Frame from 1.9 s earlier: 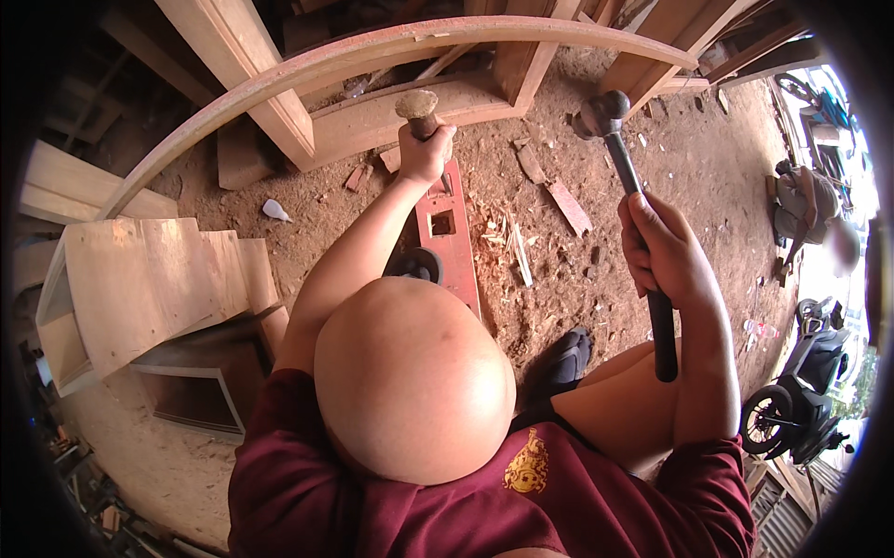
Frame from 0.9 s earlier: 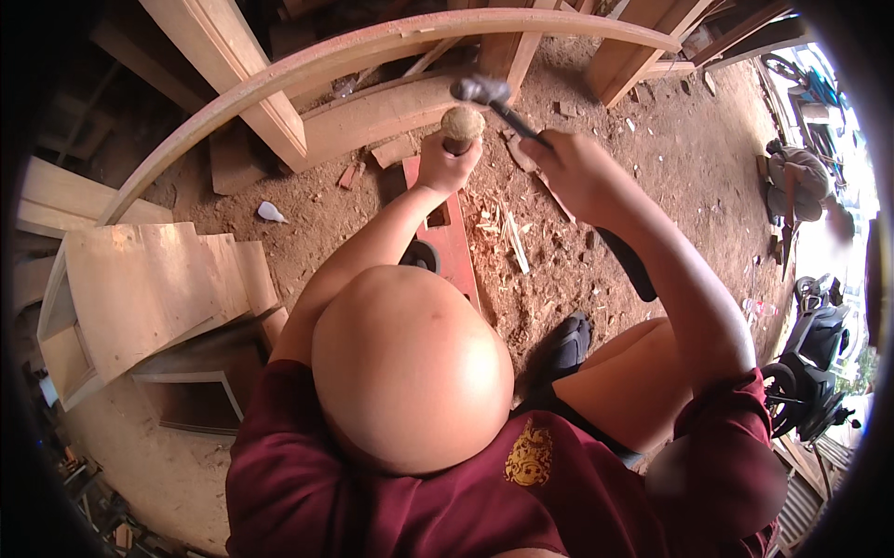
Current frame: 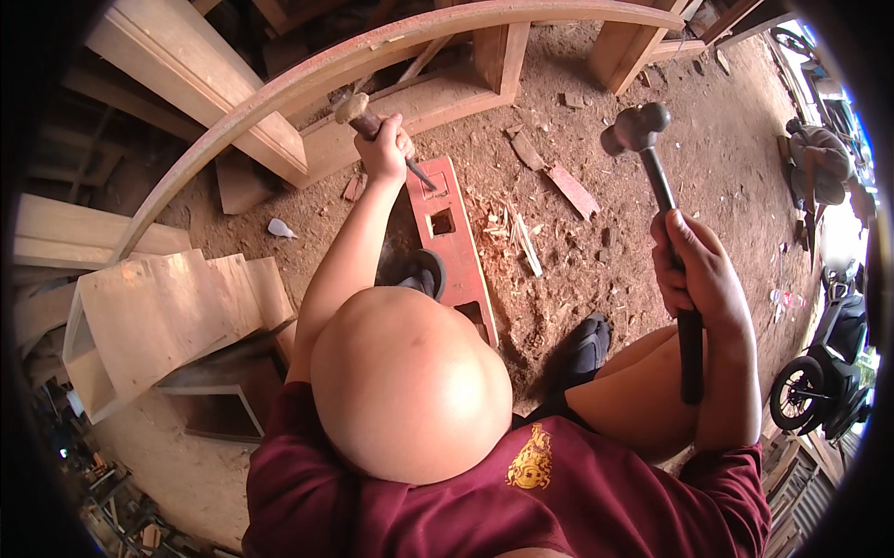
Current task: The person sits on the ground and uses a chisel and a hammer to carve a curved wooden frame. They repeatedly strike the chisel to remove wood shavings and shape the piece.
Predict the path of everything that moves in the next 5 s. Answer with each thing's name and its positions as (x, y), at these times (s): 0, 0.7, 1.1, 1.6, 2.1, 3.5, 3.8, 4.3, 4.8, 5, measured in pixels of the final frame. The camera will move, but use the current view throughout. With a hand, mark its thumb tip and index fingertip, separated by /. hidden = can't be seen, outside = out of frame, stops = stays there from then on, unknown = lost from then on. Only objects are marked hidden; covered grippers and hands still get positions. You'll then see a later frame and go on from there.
ball-peen hammer with black handle: (669, 220) (644, 206) (541, 126) (636, 213) (671, 215) (632, 186) (633, 184) (625, 135) (589, 149) (626, 130)
chisel with mushroomed wooden handle: (386, 144) (421, 144) (453, 146) (418, 148) (409, 149) (418, 176) (420, 173) (434, 176) (408, 169) (409, 170)
left hand: (399, 114)/(393, 128) (446, 131)/(440, 146) (480, 141)/(466, 154) (418, 107)/(414, 126) (417, 132)/(414, 142) (437, 155)/(436, 163) (442, 154)/(438, 161) (469, 159)/(462, 161) (425, 148)/(419, 161) (430, 150)/(424, 161)
right hand: (672, 213)/(661, 247) (650, 192)/(640, 231) (522, 127)/(544, 121) (643, 187)/(636, 230) (678, 196)/(664, 235) (637, 177)/(620, 223) (639, 174)/(623, 225) (596, 143)/(589, 162) (568, 148)/(567, 166) (623, 110)/(595, 149)

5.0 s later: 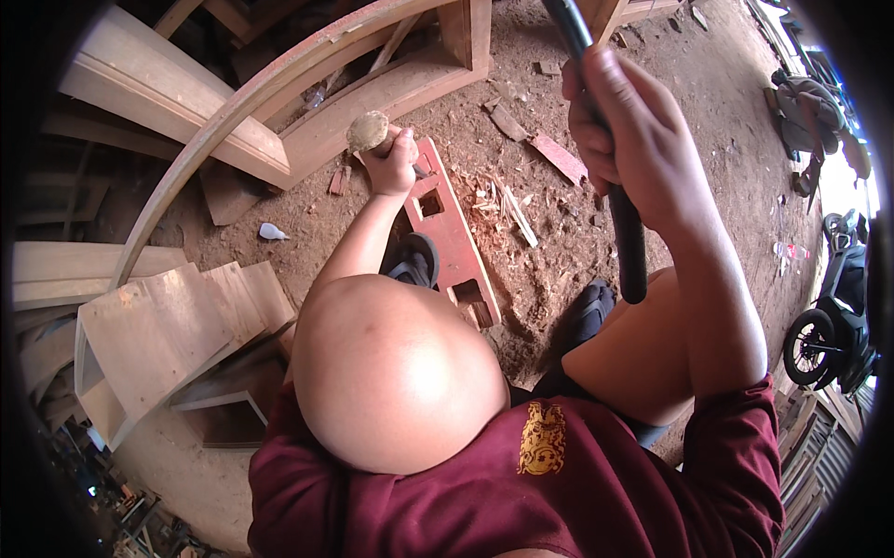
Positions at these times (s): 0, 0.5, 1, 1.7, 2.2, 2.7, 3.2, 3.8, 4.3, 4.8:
ball-peen hammer with black handle: (592, 77) (493, 127) (571, 69) (539, 86) (485, 156) (557, 71) (502, 146) (536, 93) (532, 83) (497, 139)
chisel with mushroomed wooden handle: (390, 153) (397, 159) (390, 158) (384, 156) (393, 158) (391, 156) (384, 156) (376, 152) (397, 162) (418, 195)
left hand: (408, 131)/(404, 143) (416, 137)/(413, 143) (412, 136)/(407, 144) (401, 136)/(398, 147) (417, 138)/(411, 141) (413, 134)/(408, 143) (403, 134)/(396, 139) (392, 131)/(389, 144) (419, 140)/(412, 141) (450, 186)/(441, 183)
right hand: (585, 56)/(564, 102) (475, 125)/(497, 156) (538, 48)/(537, 114) (527, 69)/(537, 122) (467, 146)/(489, 175) (547, 39)/(544, 102) (480, 138)/(501, 176) (520, 66)/(536, 128) (515, 51)/(525, 120) (481, 128)/(500, 165)

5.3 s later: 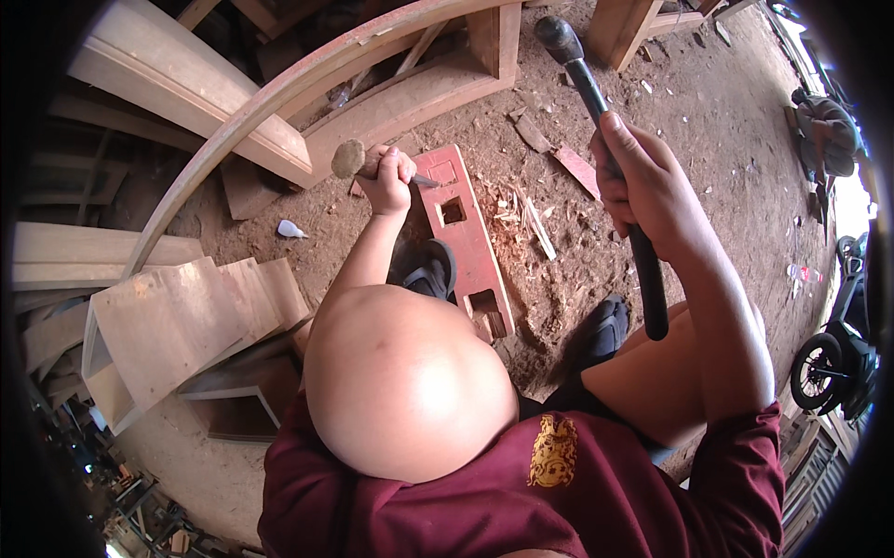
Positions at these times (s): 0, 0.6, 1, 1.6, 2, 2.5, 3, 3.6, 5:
ball-peen hammer with black handle: (615, 146) (619, 125) (622, 116) (636, 100) (636, 102) (521, 202) (613, 160) (612, 161) (628, 171)
chisel with mushroomed wooden handle: (387, 170) (410, 164) (415, 163) (416, 156) (415, 154) (445, 188) (425, 170) (427, 161) (427, 146)
left hand: (394, 149)/(394, 164) (429, 147)/(425, 156) (436, 144)/(431, 154) (439, 134)/(433, 147) (437, 135)/(431, 148) (482, 168)/(478, 169) (462, 156)/(453, 167) (449, 130)/(444, 142) (452, 128)/(446, 141)
right hand: (608, 115)/(604, 167) (619, 104)/(622, 164) (625, 88)/(614, 151) (645, 64)/(619, 135) (646, 68)/(620, 143) (510, 197)/(536, 209) (607, 134)/(610, 180) (608, 135)/(609, 182) (628, 146)/(623, 195)

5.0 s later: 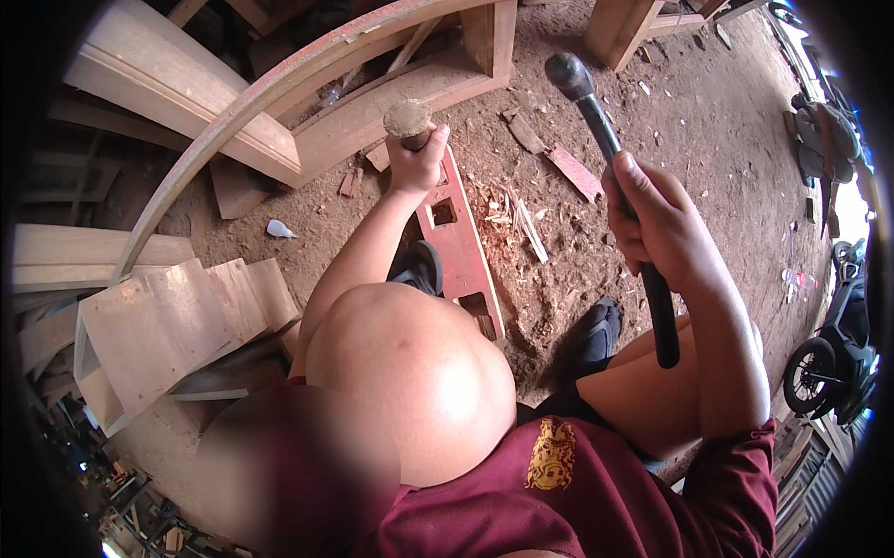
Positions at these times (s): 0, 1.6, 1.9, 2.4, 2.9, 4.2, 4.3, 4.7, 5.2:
ball-peen hammer with black handle: (623, 179) (582, 140) (501, 171) (586, 179) (605, 165) (604, 157) (605, 150) (510, 178) (613, 184)
chisel with mushroomed wooden handle: (416, 146) (406, 143) (428, 160) (383, 132) (403, 141) (403, 138) (408, 138) (441, 158) (378, 136)
left hand: (442, 128)/(436, 142) (430, 127)/(423, 139) (454, 136)/(447, 148) (382, 95)/(380, 116) (417, 120)/(412, 133) (421, 116)/(415, 130) (429, 120)/(424, 133) (469, 137)/(464, 145) (375, 100)/(376, 121)
right hand: (624, 153)/(617, 203) (574, 109)/(576, 168) (483, 160)/(506, 184) (575, 150)/(586, 196) (596, 128)/(600, 183) (593, 128)/(600, 181) (604, 117)/(604, 173) (491, 161)/(517, 185) (603, 145)/(604, 193)

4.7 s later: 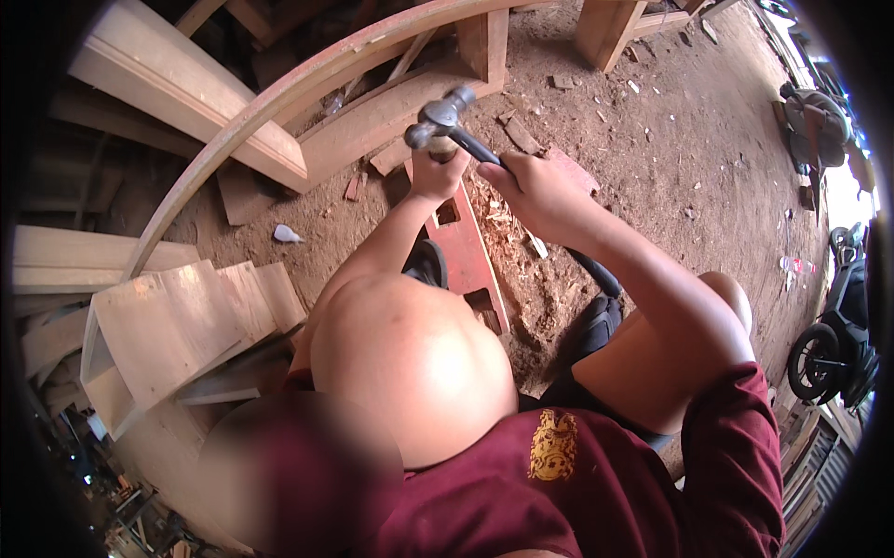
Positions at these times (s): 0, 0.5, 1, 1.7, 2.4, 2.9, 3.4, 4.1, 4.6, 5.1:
ball-peen hammer with black handle: (506, 173) (601, 173) (612, 171) (628, 167) (626, 172) (631, 176) (708, 183) (717, 217) (773, 292) (814, 274)
chisel with mushroomed wooden handle: (440, 160) (378, 142) (410, 154) (428, 150) (437, 163) (398, 153) (419, 126) (467, 133) (693, 156) (778, 223)
left hand: (466, 139)/(462, 148) (375, 108)/(377, 128) (417, 132)/(412, 147) (450, 140)/(440, 151) (453, 147)/(447, 155) (401, 127)/(405, 146) (461, 144)/(444, 141) (490, 152)/(483, 126) (683, 197)/(728, 118) (726, 211)/(746, 135)
right hand: (488, 157)/(512, 180) (589, 138)/(593, 182) unknown

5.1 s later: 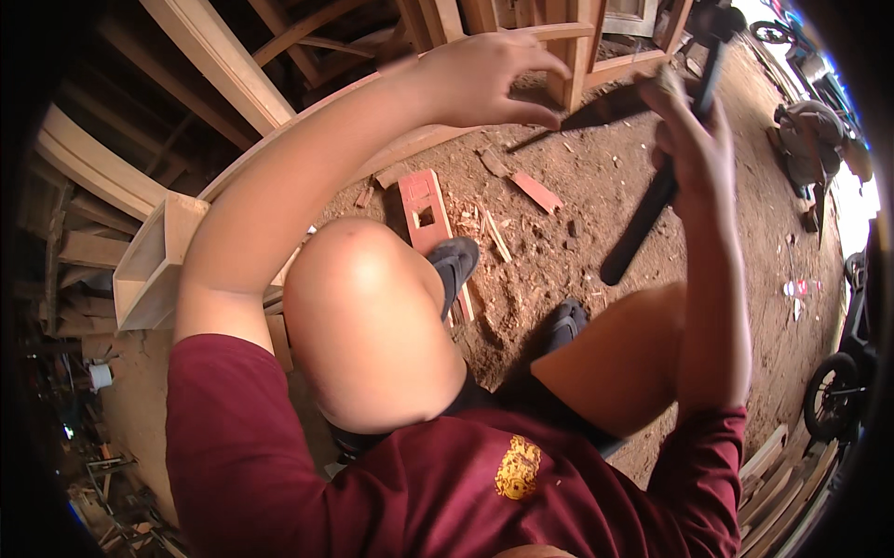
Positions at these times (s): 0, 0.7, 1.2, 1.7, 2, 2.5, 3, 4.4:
ball-peen hammer with black handle: (684, 146) (691, 154) (683, 166) (667, 166) (667, 165) (697, 179) (685, 160) (678, 167)
chisel with mushroomed wooden handle: (603, 110) (621, 162) (606, 161) (623, 150) (623, 151) (624, 169) (613, 168) (610, 173)
left hand: (553, 119)/(561, 68) (432, 211)/(431, 198) (431, 199)/(427, 193) (419, 193)/(414, 193) (417, 190)/(409, 190) (446, 218)/(437, 201) (451, 221)/(443, 202) (420, 215)/(414, 213)
right hand: (655, 84)/(664, 86) (670, 138)/(672, 127) (661, 139)/(661, 133) (636, 126)/(650, 121) (643, 133)/(656, 128) (670, 141)/(673, 137) (659, 134)/(663, 130) (658, 136)/(657, 132)

